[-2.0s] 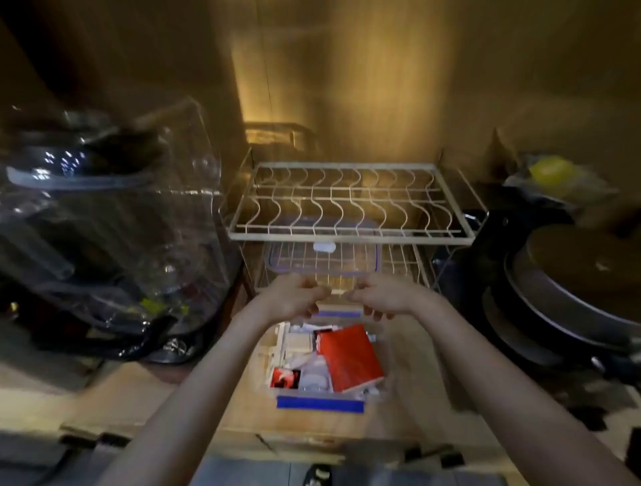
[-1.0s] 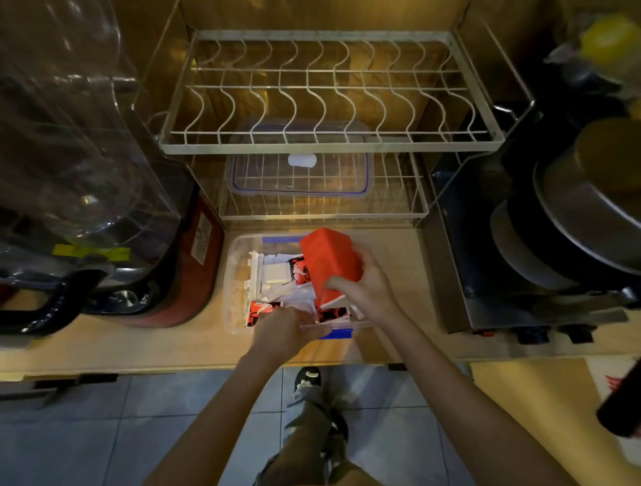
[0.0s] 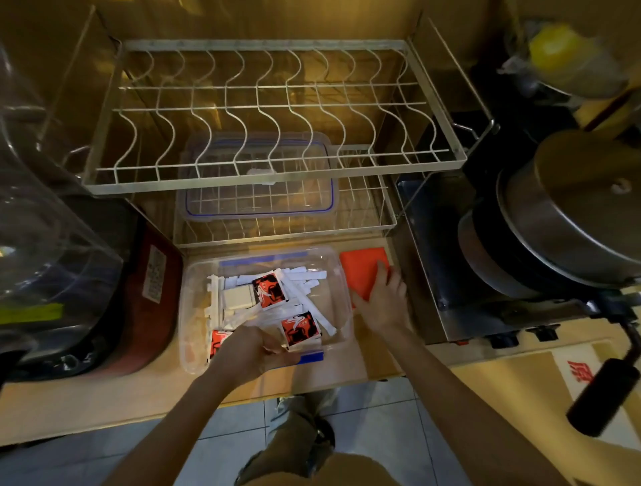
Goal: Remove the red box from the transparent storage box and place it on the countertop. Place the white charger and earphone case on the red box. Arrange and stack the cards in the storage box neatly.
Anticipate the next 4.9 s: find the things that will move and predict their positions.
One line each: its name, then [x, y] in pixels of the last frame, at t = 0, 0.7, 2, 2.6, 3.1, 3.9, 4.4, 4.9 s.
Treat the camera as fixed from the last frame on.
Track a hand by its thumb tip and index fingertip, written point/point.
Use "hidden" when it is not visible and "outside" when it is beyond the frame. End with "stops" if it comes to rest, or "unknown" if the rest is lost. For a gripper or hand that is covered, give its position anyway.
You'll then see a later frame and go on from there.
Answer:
white charger: [238, 298] [238, 298] [343, 255] [368, 258] stops
white earphone case: hidden hidden [382, 275] [376, 286] stops
red and black cards: [219, 343] [219, 343] [219, 343] [219, 343] [219, 343] [238, 338] [241, 341] [250, 318]
red and black card: [299, 329] [299, 329] [299, 329] [299, 329] [299, 329] [299, 329] [299, 332] [299, 312]
left hand: [297, 359]/[291, 357] [255, 319]/[262, 310] [340, 270]/[342, 244] [362, 268]/[368, 248] [348, 261]/[352, 245] [242, 337]/[245, 315] [233, 339]/[246, 318] [253, 310]/[254, 306]
right hand: [348, 286]/[382, 258] [273, 281]/[272, 262] [377, 277]/[384, 262] [379, 298]/[379, 277] [374, 284]/[370, 276] [296, 330]/[287, 310] [300, 330]/[291, 312] [293, 313]/[287, 307]

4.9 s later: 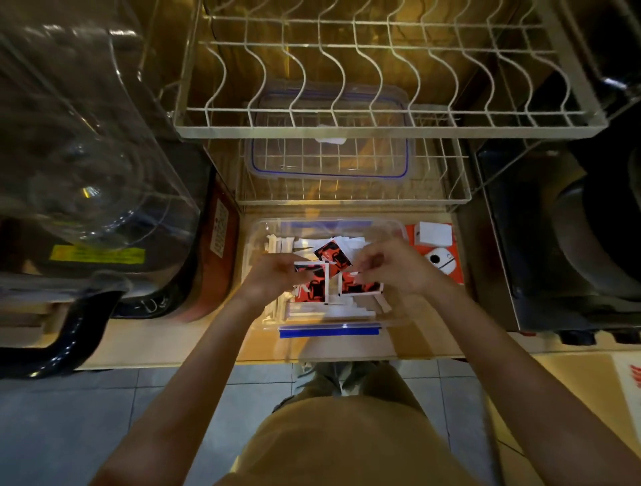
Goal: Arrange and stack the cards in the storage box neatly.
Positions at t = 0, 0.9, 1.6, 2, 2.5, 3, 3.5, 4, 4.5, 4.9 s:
red and black cards: [311, 283] [317, 284] [298, 278] [297, 276] [299, 279] [305, 262] [326, 274] [327, 263] [348, 258] [402, 247]
red and black card: [359, 283] [326, 301] hidden hidden hidden hidden hidden hidden hidden hidden
red and black card: [334, 257] hidden [328, 258] [330, 256] [330, 253] [312, 256] hidden hidden hidden hidden
left hand: [315, 275]/[316, 271] [312, 266]/[329, 274] [283, 260]/[294, 249] [281, 258]/[288, 246] [284, 259]/[290, 249] [289, 248]/[303, 244] [325, 266]/[328, 249] [326, 265]/[320, 246] [340, 254]/[343, 252] [362, 286]/[383, 272]
right hand: [356, 283]/[351, 276] [315, 289]/[303, 262] [325, 259]/[344, 249] [336, 260]/[340, 248] [336, 258]/[338, 257] [305, 271]/[308, 275] [340, 270]/[339, 275] [342, 261]/[331, 261] [358, 251]/[348, 252] [407, 249]/[403, 256]

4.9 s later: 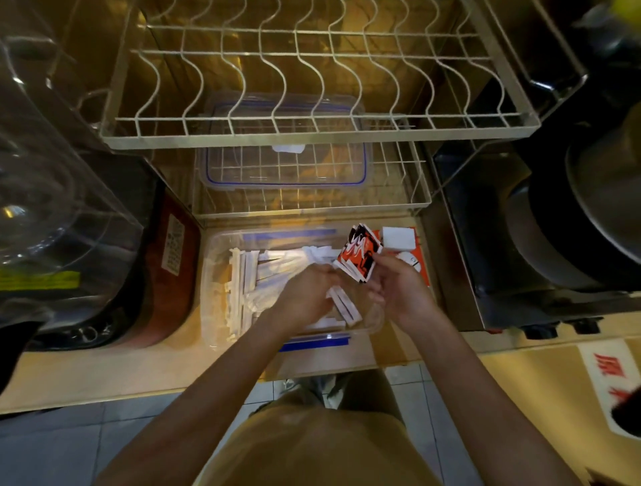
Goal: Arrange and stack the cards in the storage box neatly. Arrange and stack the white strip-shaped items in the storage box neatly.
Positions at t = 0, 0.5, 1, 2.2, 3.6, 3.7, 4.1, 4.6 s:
red and black cards: [359, 253] [379, 257] [377, 258] [359, 277] [339, 297] stops
bunch of white paper-wrapped strips: [280, 287] [280, 287] [280, 287] [280, 287] [280, 287] [280, 287] [280, 287] [291, 279]
left hand: [330, 295]/[350, 279] [334, 314]/[344, 306] [336, 293]/[350, 286] [341, 274]/[342, 258] [323, 310]/[325, 311] [330, 318]/[326, 315] [318, 311]/[318, 311] [272, 295]/[294, 277]
right hand: [369, 255]/[365, 262] [383, 261]/[378, 268] [384, 260]/[380, 265] [367, 271]/[359, 273] [339, 281]/[332, 284] [334, 286]/[331, 288] [334, 295]/[328, 286] [335, 266]/[330, 265]

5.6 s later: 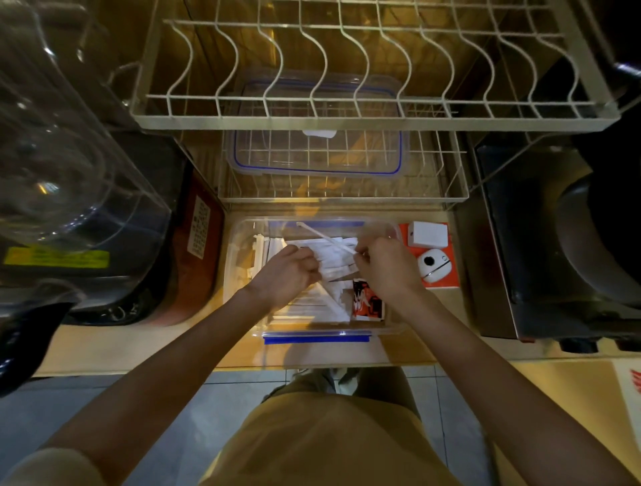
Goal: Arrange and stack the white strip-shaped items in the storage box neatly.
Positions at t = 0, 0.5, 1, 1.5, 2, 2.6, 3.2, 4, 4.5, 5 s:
bunch of white paper-wrapped strips: [320, 273] [327, 271] [310, 276] [306, 271] [308, 273] [307, 272] [311, 278] [315, 273] [304, 263] [326, 246]
left hand: [299, 293]/[312, 289] [304, 274]/[315, 267] [304, 301]/[306, 285] [281, 262]/[277, 247] [276, 257]/[265, 235] [276, 236]/[270, 221] [324, 270]/[330, 262] [310, 318]/[328, 248] [306, 267]/[314, 241] [323, 258]/[324, 240]
right hand: [360, 249]/[358, 255] [372, 247]/[369, 257] [337, 260]/[333, 267] [330, 310]/[326, 306] [318, 288]/[304, 266] [318, 289]/[303, 270] [336, 289]/[320, 275] [360, 301]/[349, 294] [361, 301]/[352, 294] [338, 277]/[343, 262]

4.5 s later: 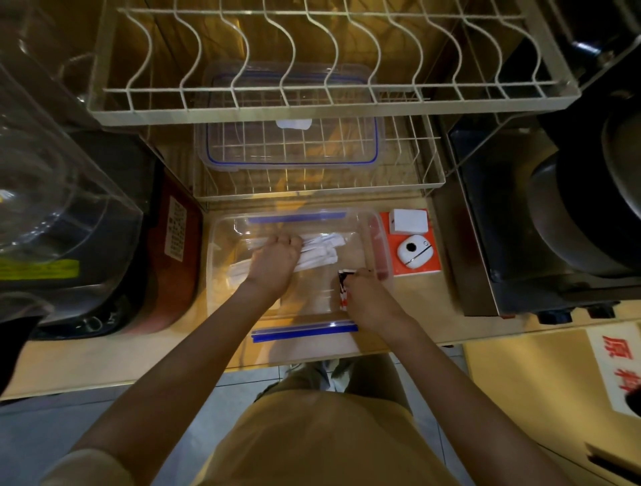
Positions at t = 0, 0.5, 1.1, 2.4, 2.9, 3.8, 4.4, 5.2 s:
bunch of white paper-wrapped strips: [288, 259] [308, 240] [294, 247] [286, 254] [292, 255] [297, 259] [296, 250] [305, 244]
left hand: [290, 262]/[297, 236] [307, 252]/[307, 234] [306, 270]/[291, 239] [295, 277]/[295, 261] [309, 275]/[309, 253] [279, 236]/[283, 227] [287, 279]/[279, 238] [318, 268]/[310, 250]
right hand: [348, 292]/[339, 286] [323, 270]/[327, 254] [263, 251]/[268, 234] [266, 275]/[270, 227] [267, 268]/[279, 218] [282, 256]/[283, 240] [276, 243]/[278, 238] [278, 253]/[281, 236]

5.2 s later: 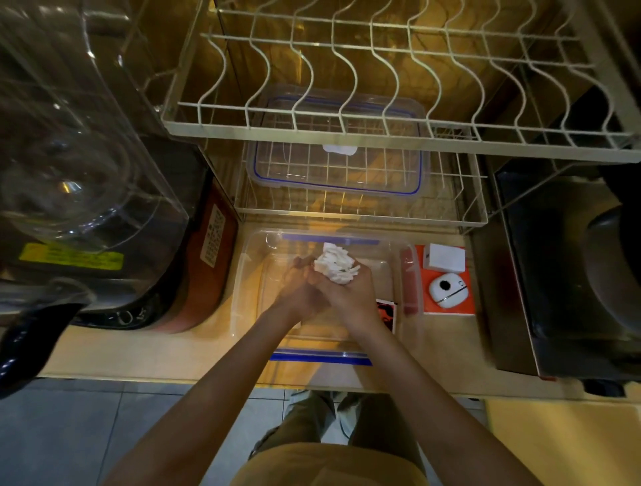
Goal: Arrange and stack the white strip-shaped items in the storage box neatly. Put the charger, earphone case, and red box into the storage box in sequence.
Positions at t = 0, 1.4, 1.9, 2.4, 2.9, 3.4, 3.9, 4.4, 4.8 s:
bunch of white paper-wrapped strips: [335, 267] [309, 317] [319, 317] [326, 324] [325, 324] [326, 325] [330, 331] stops
left hand: [344, 292]/[338, 273] [304, 312]/[309, 302] [312, 317]/[302, 286] [316, 322]/[308, 301] [314, 322]/[308, 308] [316, 325]/[314, 305] [379, 255]/[378, 253] [434, 262]/[441, 242] [445, 265]/[441, 243]
right hand: [307, 272]/[313, 255] [309, 334]/[299, 301] [335, 306]/[321, 292] [367, 273]/[359, 296] [340, 283]/[348, 314] [359, 294]/[353, 303] [451, 293]/[461, 284] [437, 279]/[475, 285] [441, 283]/[468, 282]

